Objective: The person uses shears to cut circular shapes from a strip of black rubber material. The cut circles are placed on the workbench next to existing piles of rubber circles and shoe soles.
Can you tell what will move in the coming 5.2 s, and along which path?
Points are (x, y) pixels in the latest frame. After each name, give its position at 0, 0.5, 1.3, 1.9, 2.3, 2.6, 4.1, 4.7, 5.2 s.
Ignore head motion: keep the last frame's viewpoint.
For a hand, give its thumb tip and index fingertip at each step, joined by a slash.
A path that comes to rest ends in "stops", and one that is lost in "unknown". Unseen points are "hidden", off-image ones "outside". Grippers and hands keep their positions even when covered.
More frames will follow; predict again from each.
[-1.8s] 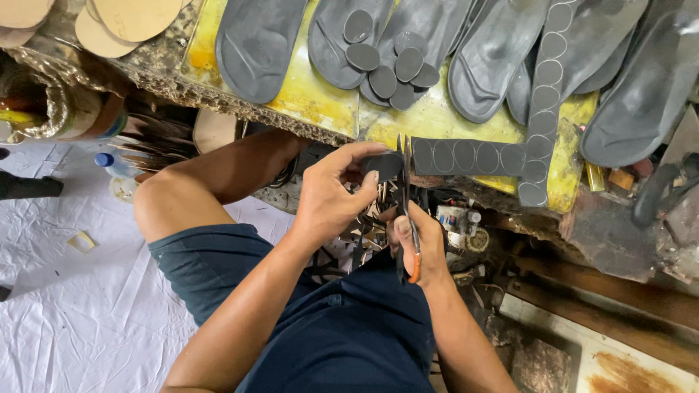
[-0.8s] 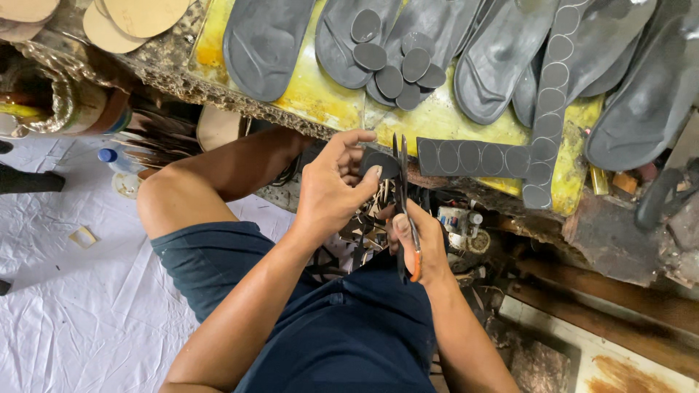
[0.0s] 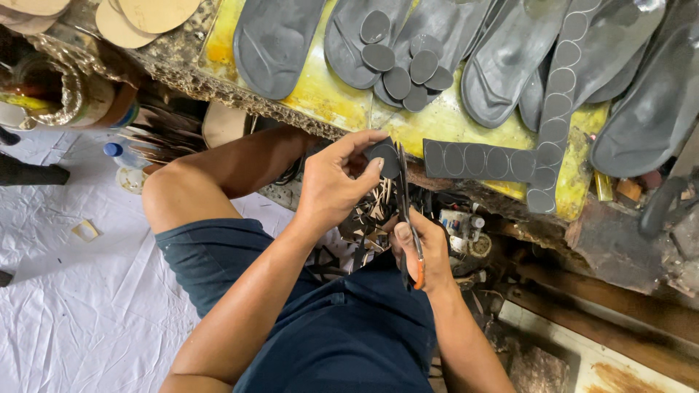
black rubber oval piece: (382, 159) (388, 165) (392, 170) (393, 170) (389, 167) (390, 163) (388, 164) (386, 176) (394, 185)
left hand: (378, 161)/(382, 135) (384, 166)/(389, 140) (387, 176)/(385, 151) (387, 176)/(385, 149) (384, 172)/(389, 143) (391, 172)/(385, 139) (386, 169)/(387, 145) (384, 177)/(390, 150) (385, 187)/(388, 165)
right hand: (399, 223)/(385, 227) (392, 221)/(377, 220) (395, 217)/(381, 214) (397, 217)/(381, 213) (401, 214)/(384, 217) (399, 216)/(383, 219) (397, 215)/(380, 221) (400, 227)/(390, 228) (399, 237)/(390, 221)

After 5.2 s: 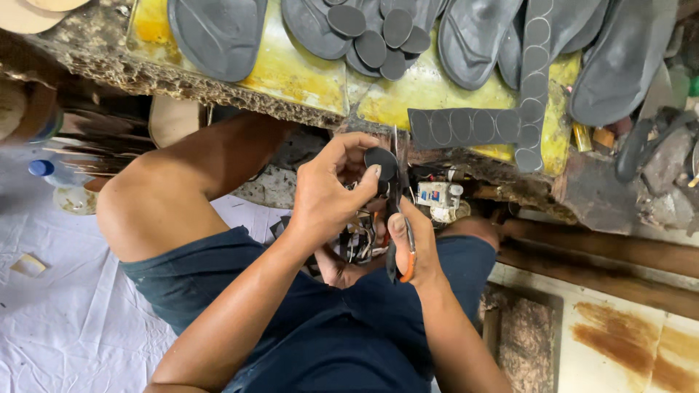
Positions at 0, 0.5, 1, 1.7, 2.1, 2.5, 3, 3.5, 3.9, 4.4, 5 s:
orange-handled shears: (399, 206) (407, 227) (407, 229) (411, 228) (396, 223) (384, 227) (422, 204) (416, 184) (418, 189) (418, 187) (450, 189)
short black rubber strip with traced circles: (464, 127) (464, 127) (464, 127) (464, 127) (464, 127) (464, 127) (479, 118) (471, 120) (472, 114) stops
black rubber oval piece: (380, 165) (393, 187) (401, 185) (398, 149) (374, 10) stops
black rubber oval piece: hidden hidden hidden hidden hidden hidden hidden hidden (412, 123) (422, 126) (446, 147)
left hand: (373, 169)/(372, 144) (385, 194)/(390, 167) (392, 190)/(398, 165) (394, 149)/(397, 122) (364, 9)/outside (430, 137)/(418, 94) (420, 139)/(423, 117) (409, 140)/(408, 118) (404, 140)/(401, 109) (417, 143)/(411, 108) (440, 160)/(437, 119)
right hand: (391, 220)/(377, 204) (405, 241)/(385, 227) (396, 246)/(380, 233) (411, 240)/(383, 233) (389, 232)/(375, 233) (376, 235)/(368, 232) (429, 214)/(388, 197) (412, 190)/(390, 189) (416, 195)/(386, 189) (410, 194)/(391, 196) (445, 191)/(420, 190)

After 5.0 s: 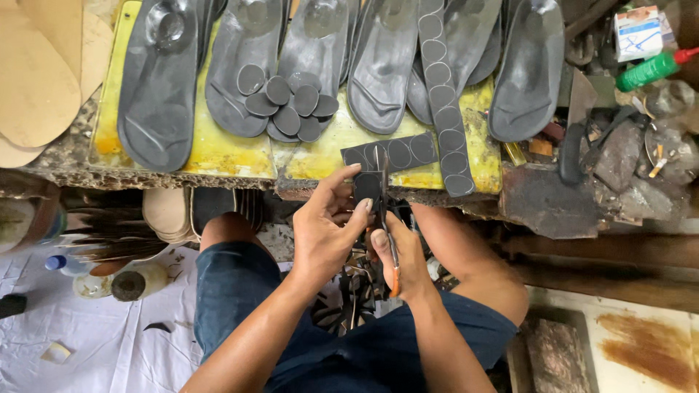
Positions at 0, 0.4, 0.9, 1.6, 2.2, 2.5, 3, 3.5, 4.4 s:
orange-handled shears: (386, 225) (381, 231) (384, 232) (386, 236) (377, 237) (376, 233) (377, 237) stops
black rubber oval piece: (368, 189) (359, 193) (361, 202) (356, 197) (348, 198) (346, 201) (345, 198) (342, 198) (332, 194)
left hand: (365, 202)/(354, 167) (355, 206)/(346, 171) (355, 214)/(351, 180) (347, 207)/(352, 177) (351, 201)/(349, 180) (351, 204)/(350, 181) (345, 203)/(340, 176) (341, 204)/(335, 174) (331, 198)/(333, 171)
right hand: (375, 229)/(363, 230) (367, 234)/(357, 235) (368, 240)/(354, 237) (371, 249)/(361, 246) (369, 245)/(356, 252) (364, 241)/(356, 238) (370, 247)/(356, 251) (369, 253)/(358, 247) (363, 251)/(354, 261)

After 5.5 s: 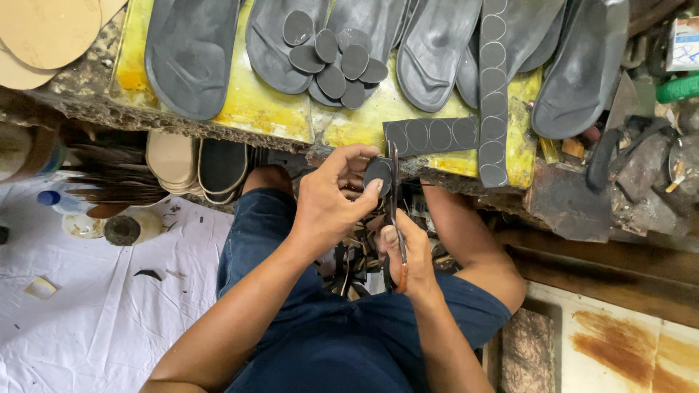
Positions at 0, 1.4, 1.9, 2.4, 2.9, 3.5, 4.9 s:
orange-handled shears: (394, 216) (395, 216) (396, 218) (397, 217) (395, 222) (392, 226) (379, 264)
black rubber oval piece: (378, 177) (375, 183) (379, 178) (379, 179) (374, 177) (370, 180) (327, 47)
left hand: (375, 183)/(372, 151) (370, 186)/(380, 164) (376, 183)/(373, 162) (373, 185)/(375, 164) (367, 182)/(373, 157) (366, 184)/(368, 163) (320, 36)/(325, 11)
right hand: (387, 228)/(369, 228) (387, 228)/(370, 222) (385, 228)/(366, 225) (388, 228)/(369, 225) (389, 237)/(371, 232) (387, 236)/(369, 234) (370, 266)/(360, 279)

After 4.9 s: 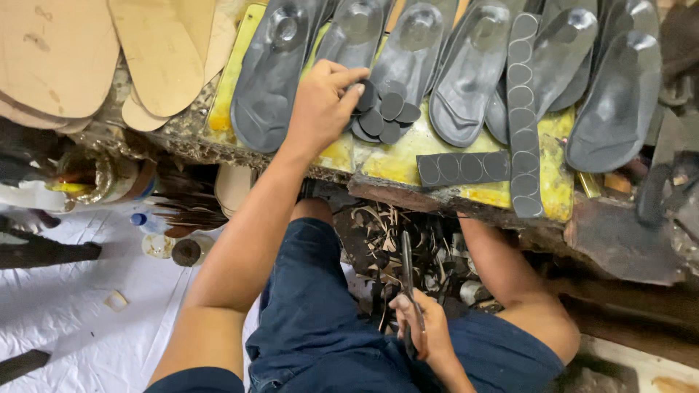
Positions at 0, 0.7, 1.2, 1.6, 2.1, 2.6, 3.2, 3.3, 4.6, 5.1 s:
orange-handled shears: (410, 293) (451, 279) (435, 282) (444, 236) (444, 227) (442, 236) (432, 238) (433, 238) (441, 237) (437, 242)
short black rubber strip with traced circles: (463, 168) (472, 177) (480, 170) (470, 184) (467, 173) stops
black rubber oval piece: hidden hidden hidden hidden (433, 170) (437, 180) (426, 180) (427, 180) (432, 196) (426, 198)
left hand: (358, 87)/(363, 68) (433, 183)/(436, 151) (443, 181)/(443, 164) (427, 183)/(433, 158) (428, 174)/(428, 148) (433, 183)/(427, 159) (423, 185)/(417, 162) (424, 184)/(418, 162) (425, 198)/(427, 174) (419, 199)/(424, 175)
right hand: (400, 293)/(391, 307) (434, 284)/(432, 294) (433, 288)/(412, 283) (435, 237)/(420, 240) (434, 227)/(425, 245) (434, 237)/(417, 235) (426, 243)/(412, 237) (425, 241)/(413, 237) (432, 240)/(417, 243) (429, 246)/(414, 251)

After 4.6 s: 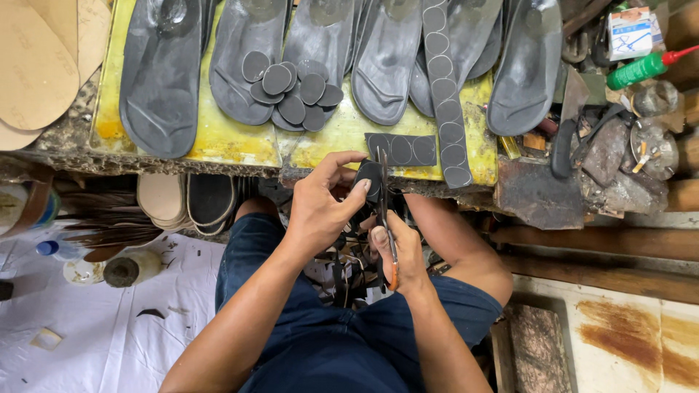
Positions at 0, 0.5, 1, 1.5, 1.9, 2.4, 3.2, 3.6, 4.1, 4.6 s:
orange-handled shears: (384, 218) (382, 224) (375, 227) (375, 230) (376, 230) (372, 232) (371, 234) (362, 240) (362, 252) (347, 258)
black rubber oval piece: (369, 180) (363, 183) (354, 197) (350, 197) (350, 200) (346, 194) (343, 202) (334, 204) (335, 212) (319, 223)
left hand: (362, 184)/(361, 159) (357, 186)/(358, 160) (352, 197)/(356, 173) (344, 197)/(347, 177) (346, 201)/(350, 184) (343, 199)/(330, 166) (345, 204)/(338, 171) (336, 208)/(322, 185) (337, 218)/(329, 193) (324, 233)/(316, 204)
right hand: (376, 224)/(364, 227) (375, 230)/(362, 236) (369, 231)/(355, 234) (368, 236)/(355, 240) (365, 235)/(355, 232) (369, 240)/(355, 246) (364, 245)/(350, 240) (353, 244)/(341, 250) (352, 258)/(341, 263) (336, 265)/(325, 268)

